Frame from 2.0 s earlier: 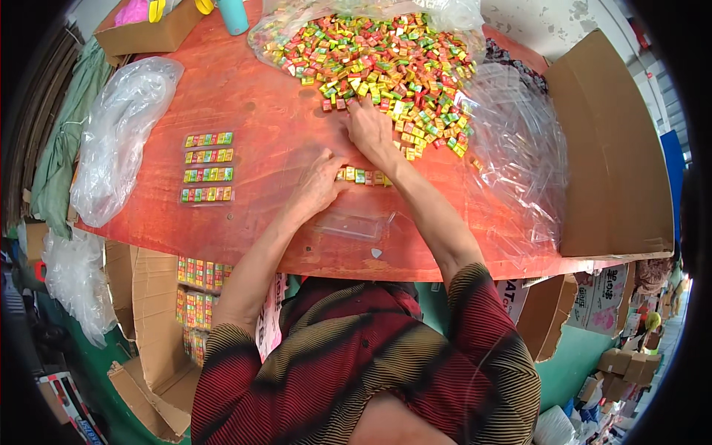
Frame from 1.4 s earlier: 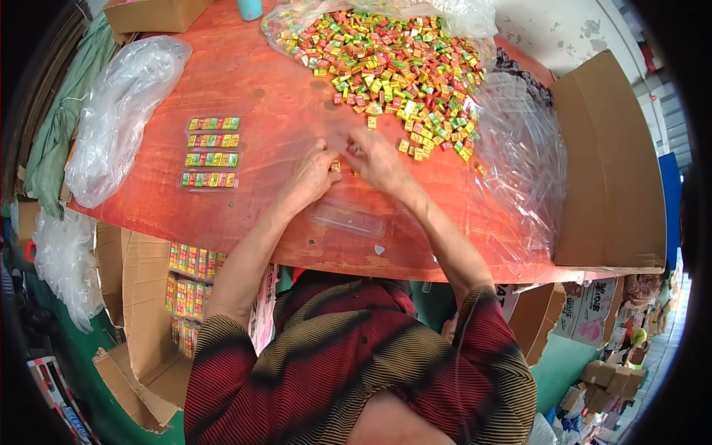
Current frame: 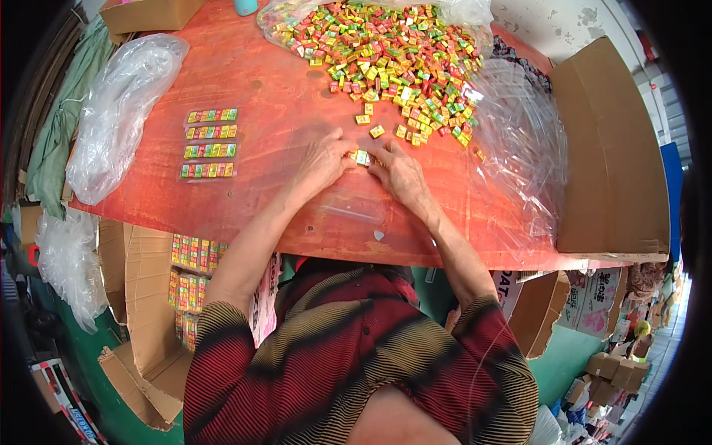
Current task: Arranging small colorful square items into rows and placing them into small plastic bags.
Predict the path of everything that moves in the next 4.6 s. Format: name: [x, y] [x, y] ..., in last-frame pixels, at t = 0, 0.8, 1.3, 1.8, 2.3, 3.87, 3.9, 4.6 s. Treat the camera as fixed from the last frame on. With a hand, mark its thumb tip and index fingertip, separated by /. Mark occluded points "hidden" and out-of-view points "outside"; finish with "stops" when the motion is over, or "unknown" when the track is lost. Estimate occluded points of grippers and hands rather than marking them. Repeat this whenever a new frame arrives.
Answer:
narrow clear plastic tray: [349, 208] [343, 205] [331, 200] [288, 174] [270, 162] stops
narrow clear plastic tray: hidden [422, 220] [422, 220] [387, 207] [381, 207] stops
row of colorful squares: [362, 158] [344, 205] [332, 200] [289, 175] [270, 162] stops
row of colorful squares: hidden hidden hidden hidden [379, 127] [391, 156] stops
left hand: [356, 165]/[356, 148] [337, 229]/[330, 192] [347, 235]/[339, 189] [322, 207]/[317, 170] [372, 142]/[374, 118] [394, 170]/[392, 146] [396, 169]/[394, 147] [388, 170]/[389, 148]
right hand: [375, 170]/[371, 149] [359, 232]/[364, 205] [382, 222]/[392, 190] [396, 226]/[390, 214] [393, 135]/[391, 124] [415, 165]/[412, 145] [416, 165]/[412, 145] [430, 161]/[420, 144]

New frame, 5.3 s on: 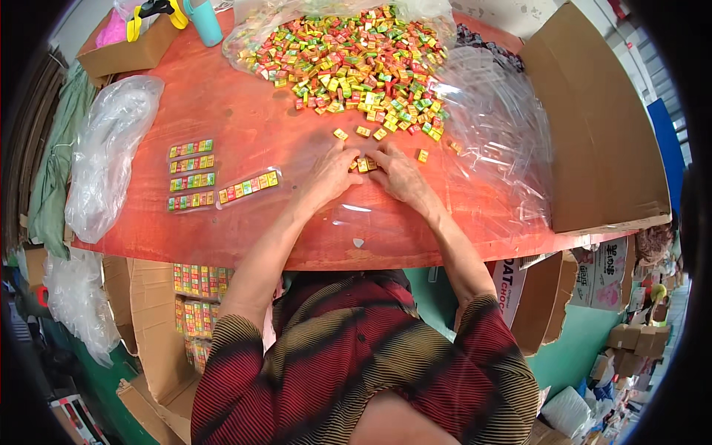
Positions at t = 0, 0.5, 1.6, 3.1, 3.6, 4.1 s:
row of colorful squares: [363, 165] [358, 172] [348, 173] [344, 174] [366, 176] [372, 177]
left hand: [362, 177]/[358, 158] [338, 168]/[337, 147] [341, 184]/[341, 164] [349, 188]/[345, 166] [366, 190]/[367, 168] [369, 194]/[368, 166]
right hand: [376, 174]/[370, 154] [359, 152]/[352, 135] [350, 181]/[346, 159] [358, 184]/[357, 165] [375, 183]/[374, 164] [446, 137]/[448, 132]

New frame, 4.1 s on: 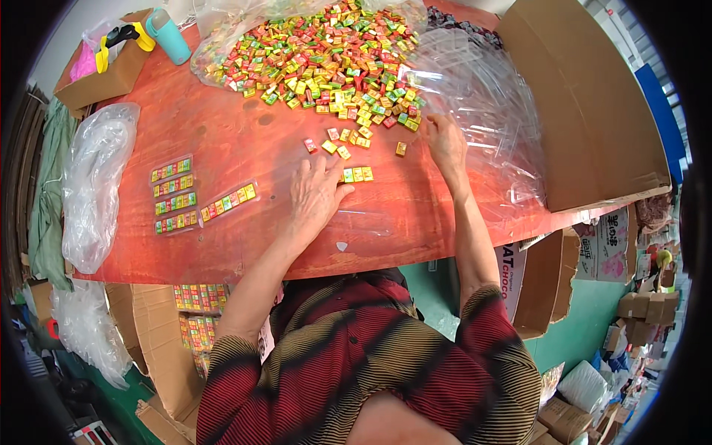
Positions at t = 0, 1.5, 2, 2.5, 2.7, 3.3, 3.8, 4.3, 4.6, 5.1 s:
row of colorful squares: [353, 175] [342, 181] [348, 196] [351, 216] [352, 216] [348, 181] stops
left hand: [352, 192]/[347, 164] [337, 192]/[335, 171] [342, 204]/[339, 186] [343, 227]/[339, 204] [343, 229]/[343, 205] [344, 191]/[342, 173] [339, 231]/[337, 213] [323, 246]/[326, 239] [310, 196]/[323, 179] [317, 191]/[313, 171]
right hand: [427, 124]/[428, 118] [361, 192]/[354, 169] [365, 206]/[362, 188] [371, 234]/[371, 211] [367, 230]/[367, 209] [365, 193]/[362, 176] [376, 229]/[377, 211] [376, 243]/[366, 227] [381, 214]/[375, 193] [381, 198]/[382, 168]

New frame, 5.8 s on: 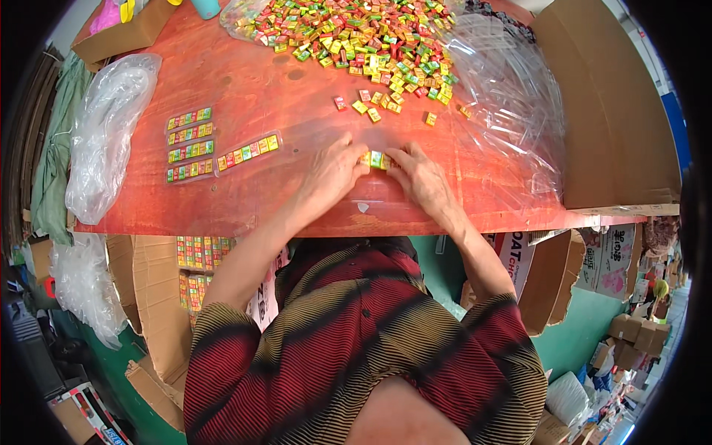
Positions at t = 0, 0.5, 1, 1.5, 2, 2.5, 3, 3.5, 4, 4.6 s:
narrow clear plastic tray: [248, 152] [248, 152] [248, 152] [245, 178] [177, 193] [177, 184] [182, 170] stops
narrow clear plastic tray: [370, 191] [362, 191] [304, 182] [284, 198] [205, 208] [198, 195] stops
row of colorful squares: [248, 152] [248, 152] [248, 152] [245, 178] [177, 193] [177, 184] [182, 170] stops
row of colorful squares: [376, 159] [362, 190] [303, 182] [283, 198] [204, 208] [198, 195] stops
empty clear plastic tray: hidden hidden hidden hidden hidden hidden [504, 185] [411, 172] [363, 187] [348, 178]
empty clear plastic tray: hidden hidden hidden hidden hidden hidden hidden [436, 160] [404, 142] [428, 165]
left hand: [366, 173]/[366, 154] [370, 222]/[355, 182] [341, 198]/[323, 158] [298, 197]/[280, 165] [213, 202]/[200, 180] [181, 187]/[165, 180] [181, 173]/[164, 163] [397, 211]/[403, 188] [342, 203]/[343, 193] [330, 198]/[327, 189]
right hand: [393, 173]/[390, 154] [380, 235]/[393, 189] [350, 210]/[347, 174] [359, 197]/[354, 184] [361, 201]/[355, 189] [350, 207]/[347, 196] [508, 190]/[517, 177] [415, 190]/[420, 170] [430, 161]/[426, 143] [451, 153]/[458, 148]

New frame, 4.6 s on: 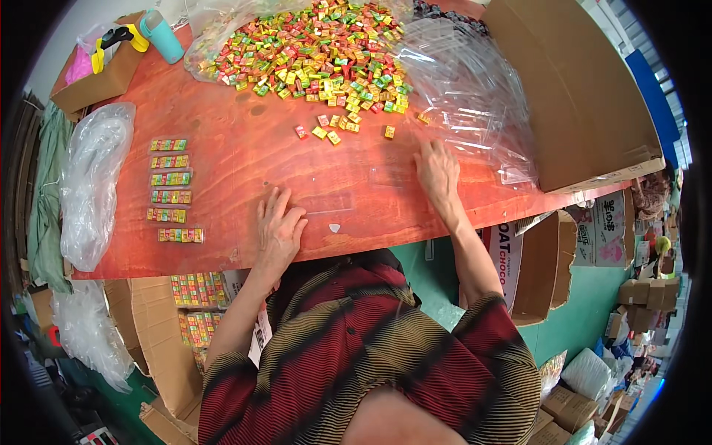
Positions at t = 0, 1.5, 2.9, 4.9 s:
empty clear plastic tray: [398, 176] [419, 164] [425, 185] hidden
left hand: [305, 223]/[302, 214] [322, 225]/[319, 213] [325, 223]/[320, 211] [248, 216]/[219, 194]
right hand: [417, 160]/[423, 154] [428, 160]/[434, 146] [430, 139]/[436, 130] [376, 195]/[374, 169]

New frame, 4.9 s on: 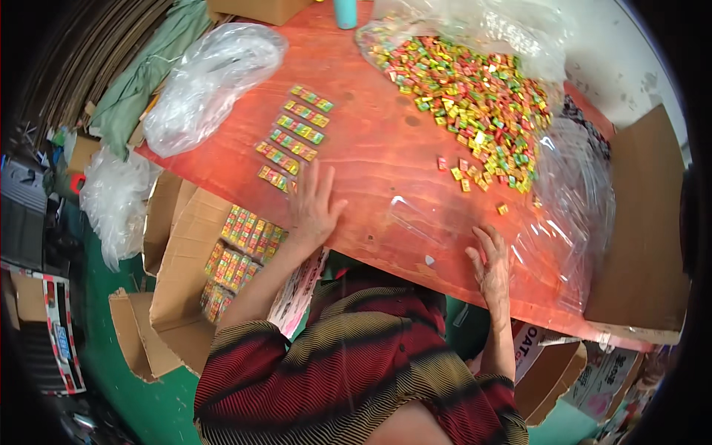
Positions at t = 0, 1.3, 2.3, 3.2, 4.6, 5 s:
clear pack of colorful squares: [311, 98] [317, 59] [304, 44] stops
clear pack of colorful squares: [306, 113] [311, 71] [300, 54] stops
clear pack of colorful squares: [300, 129] [306, 82] [295, 63] stops
clear pack of colorful squares: [293, 145] [302, 90] [284, 85] [292, 76] [296, 70] [296, 70]
narrow clear plastic tray: [278, 158] [288, 103] [276, 99] [291, 89] [290, 81] [290, 81]
narrow clear plastic tray: [280, 181] [285, 117] hidden hidden [280, 91] [280, 91]
row of colorful squares: [278, 158] [288, 103] [276, 99] [291, 89] [290, 81] [290, 81]
row of colorful squares: [280, 181] [285, 117] hidden hidden [280, 91] [280, 91]
left hand: [351, 204]/[337, 170] [335, 119]/[319, 98] [311, 93]/[301, 84] [306, 96]/[295, 82] [430, 135]/[430, 106] [424, 165]/[426, 155]
right hand: [468, 249]/[478, 227] [324, 99]/[324, 78] [239, 75]/[249, 60] [242, 101]/[240, 94] [444, 188]/[463, 163] [437, 178]/[438, 162]

